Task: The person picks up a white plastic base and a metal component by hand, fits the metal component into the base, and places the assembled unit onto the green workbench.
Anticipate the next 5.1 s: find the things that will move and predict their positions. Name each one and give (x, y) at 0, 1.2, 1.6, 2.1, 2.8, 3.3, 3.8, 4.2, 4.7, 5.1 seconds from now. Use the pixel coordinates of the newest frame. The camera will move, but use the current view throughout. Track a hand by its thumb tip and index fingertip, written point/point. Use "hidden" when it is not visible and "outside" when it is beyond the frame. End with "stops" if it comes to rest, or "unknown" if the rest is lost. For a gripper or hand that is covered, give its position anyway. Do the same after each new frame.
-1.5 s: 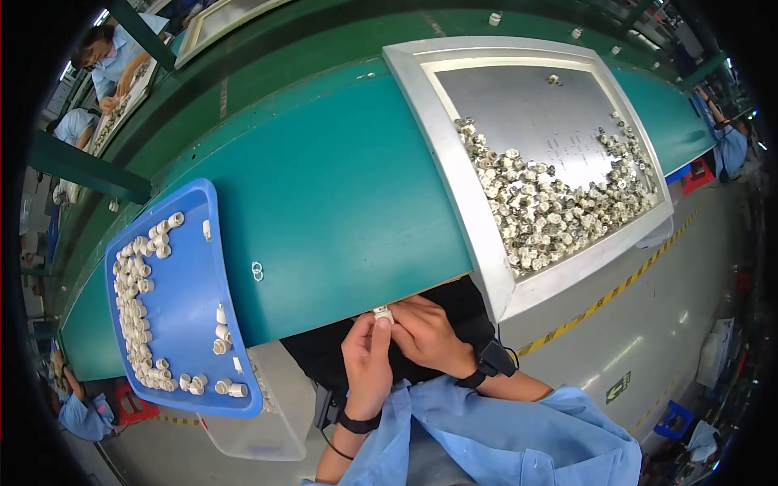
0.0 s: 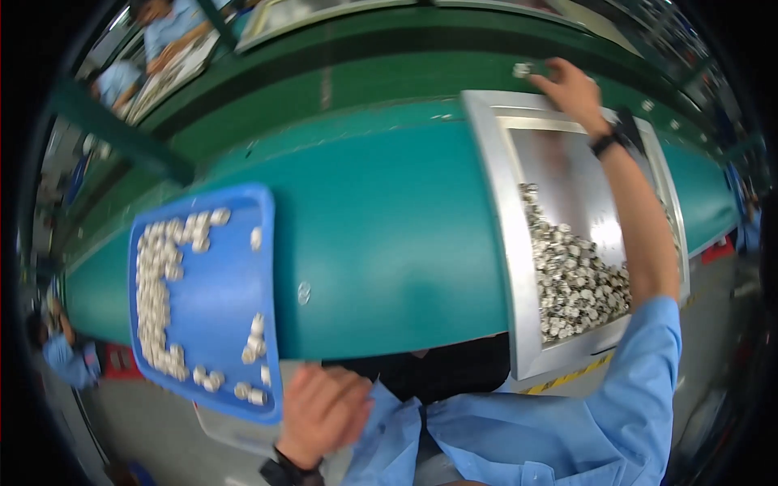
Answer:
white base with fitted metal insert: (521, 70) (559, 86) (559, 86) hidden hidden hidden hidden hidden hidden hidden
white plastic base: hidden (258, 371) (432, 427) (421, 420) (420, 412) (417, 415) (427, 405) (431, 408) stops
small metal component: hidden (585, 239) (476, 419) (452, 412) (450, 398) (446, 400) (446, 405) (444, 411) (445, 416) (448, 410)
left hand: (360, 396)/(360, 387) (267, 380)/(256, 357) (435, 434)/(451, 421) (451, 414)/(448, 399) (445, 401)/(441, 388) (449, 403)/(438, 389) (427, 412)/(432, 383) (432, 418)/(435, 388) (436, 426)/(432, 404) (443, 422)/(436, 398)
right hand: (533, 79)/(550, 65) (590, 251)/(584, 230) (488, 408)/(475, 410) (466, 414)/(466, 411) (457, 405)/(450, 387) (450, 403)/(452, 385) (446, 407)/(449, 392) (443, 416)/(448, 403) (444, 426)/(447, 412) (448, 413)/(451, 403)

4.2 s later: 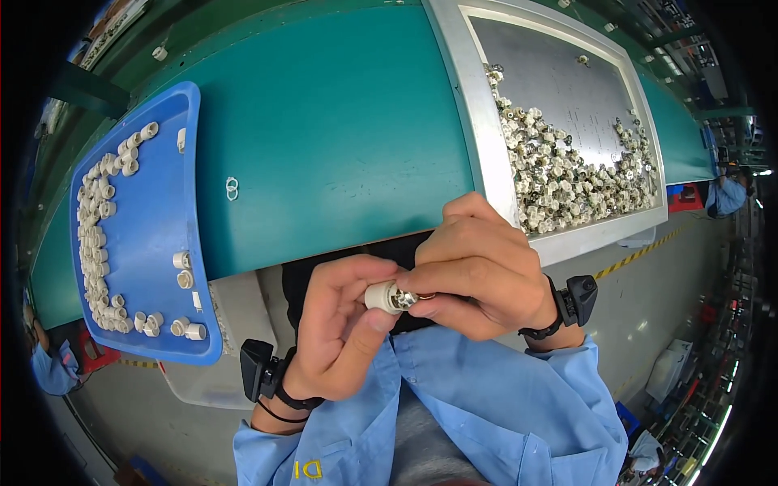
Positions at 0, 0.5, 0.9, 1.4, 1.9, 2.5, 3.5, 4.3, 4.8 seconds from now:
white plastic base: (382, 296) (382, 313) (388, 306) (395, 308) (391, 305) (397, 292) (398, 283) (372, 264) (367, 239)
small metal component: (404, 298) (406, 309) (410, 300) (416, 300) (409, 295) (398, 277) (400, 270) (369, 255) (365, 230)
left hand: (386, 316)/(385, 262) (394, 331)/(383, 289) (404, 323)/(388, 280) (411, 322)/(395, 282) (409, 314)/(393, 282) (394, 299)/(393, 269) (402, 291)/(420, 281) (366, 263)/(394, 269) (357, 231)/(385, 247)
right hand: (403, 308)/(408, 279) (406, 328)/(408, 299) (410, 307)/(413, 283) (422, 309)/(419, 283) (417, 305)/(411, 278) (399, 290)/(397, 255) (397, 287)/(400, 245) (374, 275)/(378, 242) (364, 250)/(370, 222)

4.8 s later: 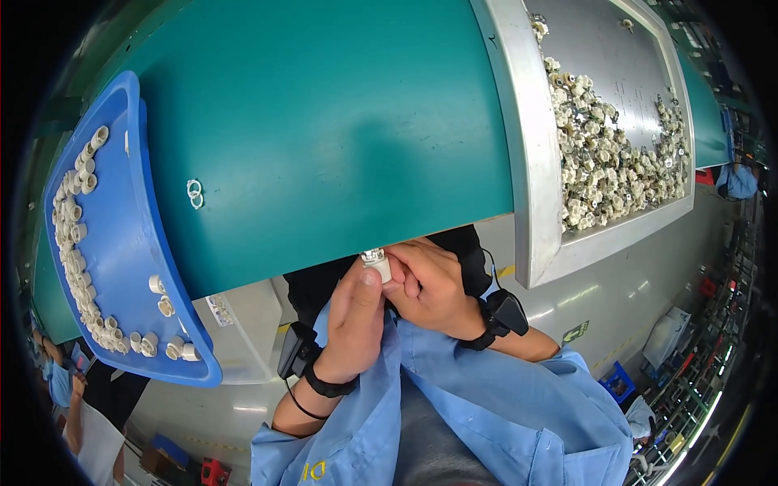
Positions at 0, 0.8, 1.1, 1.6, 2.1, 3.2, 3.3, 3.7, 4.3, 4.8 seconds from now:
white plastic base: (378, 267) outside hidden hidden hidden hidden hidden hidden hidden hidden
small metal component: (373, 255) outside hidden hidden hidden hidden hidden hidden hidden hidden
left hand: (364, 267)/(404, 280) (434, 426)/(459, 410) outside unknown
right hand: (373, 276)/(380, 239) (444, 422)/(442, 400) unknown

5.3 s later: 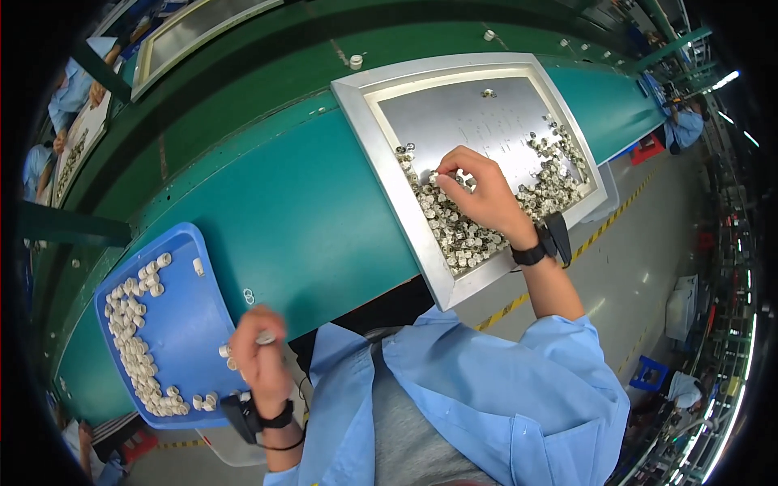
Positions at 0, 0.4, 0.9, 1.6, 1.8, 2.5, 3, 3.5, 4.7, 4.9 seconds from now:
white plastic base: (265, 338) (343, 313) (325, 311) (319, 308) (311, 309) (315, 313) (327, 328) (325, 328) (340, 305) (346, 289)
small metal component: (435, 179) (401, 220) (341, 294) (339, 286) (342, 293) (321, 310) (333, 325) (332, 327) (346, 301) (361, 283)
left hand: (273, 337)/(283, 326) (366, 302)/(371, 293) (340, 302)/(353, 276) (329, 303)/(321, 279) (317, 314)/(308, 295) (292, 301)/(312, 294) (304, 314)/(325, 312) (310, 322)/(322, 315) (321, 298)/(335, 295) (322, 278)/(342, 273)
right hand: (444, 187)/(442, 181) (381, 291)/(369, 288) (358, 295)/(356, 286) (348, 288)/(342, 273) (352, 292)/(347, 277) (330, 313)/(325, 299) (334, 330)/(330, 312) (334, 326)/(329, 320) (358, 307)/(347, 294) (382, 286)/(372, 267)

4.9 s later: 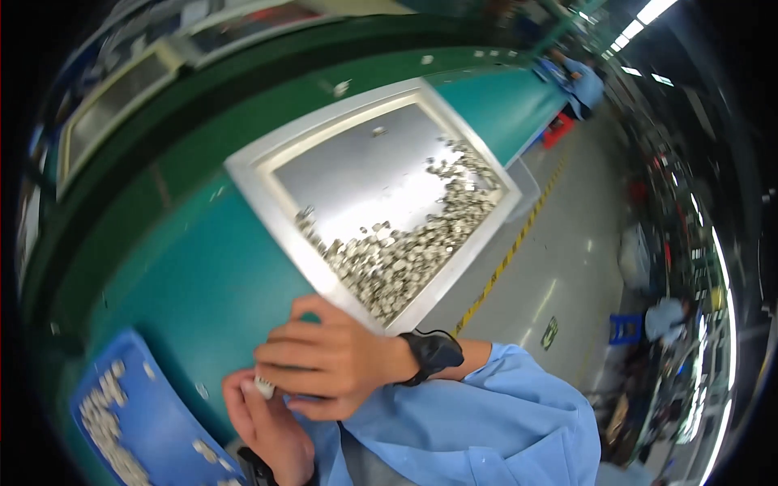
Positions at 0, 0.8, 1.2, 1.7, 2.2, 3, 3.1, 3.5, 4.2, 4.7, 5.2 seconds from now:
white plastic base: (263, 386) (286, 372) (282, 403) (278, 440) (287, 450) (319, 438) (317, 436) (308, 432) (302, 440) (299, 439) (305, 451)
small metal component: (267, 384) (299, 368) (286, 402) (276, 431) (288, 441) (322, 429) (320, 427) (314, 427) (306, 433) (301, 434) (309, 445)
left hand: (238, 382)/(254, 372) (287, 376)/(298, 343) (291, 406)/(301, 379) (275, 452)/(301, 427) (272, 454)/(312, 424) (302, 435)/(332, 444) (300, 435)/(333, 439) (292, 432)/(340, 421) (291, 443)/(331, 431) (285, 440)/(324, 422) (288, 449)/(327, 445)
right hand: (290, 381)/(272, 368) (315, 381)/(306, 358) (303, 405)/(291, 385) (279, 432)/(257, 422) (316, 450)/(283, 441) (335, 429)/(323, 428) (330, 428)/(316, 424) (327, 428)/(319, 422) (317, 431)/(296, 429) (319, 434)/(293, 435) (320, 447)/(305, 445)

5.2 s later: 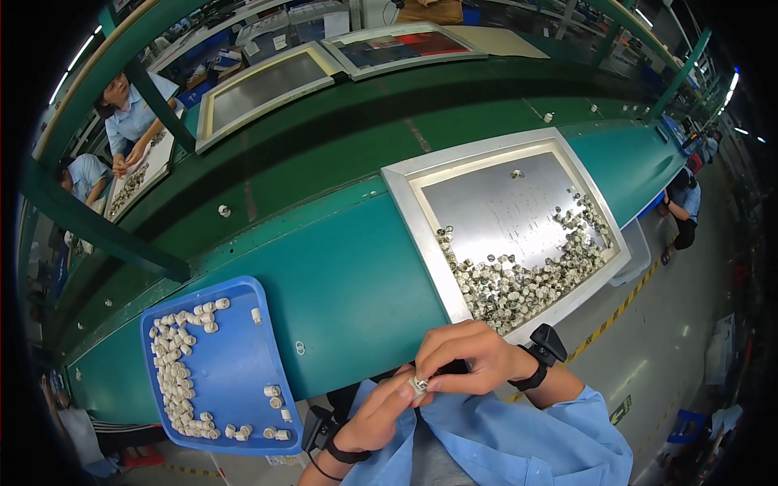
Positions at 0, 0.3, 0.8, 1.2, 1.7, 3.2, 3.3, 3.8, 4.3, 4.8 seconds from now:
white plastic base: (417, 388) (412, 396) (400, 401) (409, 417) (416, 383) (372, 385) (369, 386) (359, 392) (363, 389) (382, 376)
small metal component: (422, 384) (418, 392) (404, 398) (414, 414) (424, 382) (376, 379) (373, 380) (361, 386) (364, 384) hidden
left hand: (404, 383)/(429, 394) (403, 395)/(416, 411) (387, 395)/(411, 411) (396, 415)/(418, 427) (412, 384)/(432, 387) (373, 386)/(393, 387) (371, 387)/(390, 388) (359, 394)/(382, 401) (364, 392)/(383, 394) (381, 381)/(389, 369)
right hand: (432, 385)/(424, 377) (425, 391)/(416, 385) (407, 398)/(404, 391) (414, 417)/(413, 407) (429, 387)/(426, 375) (378, 395)/(370, 372) (377, 393)/(368, 373) (367, 394)/(360, 380) (372, 391)/(361, 379) (385, 377)/(373, 361)

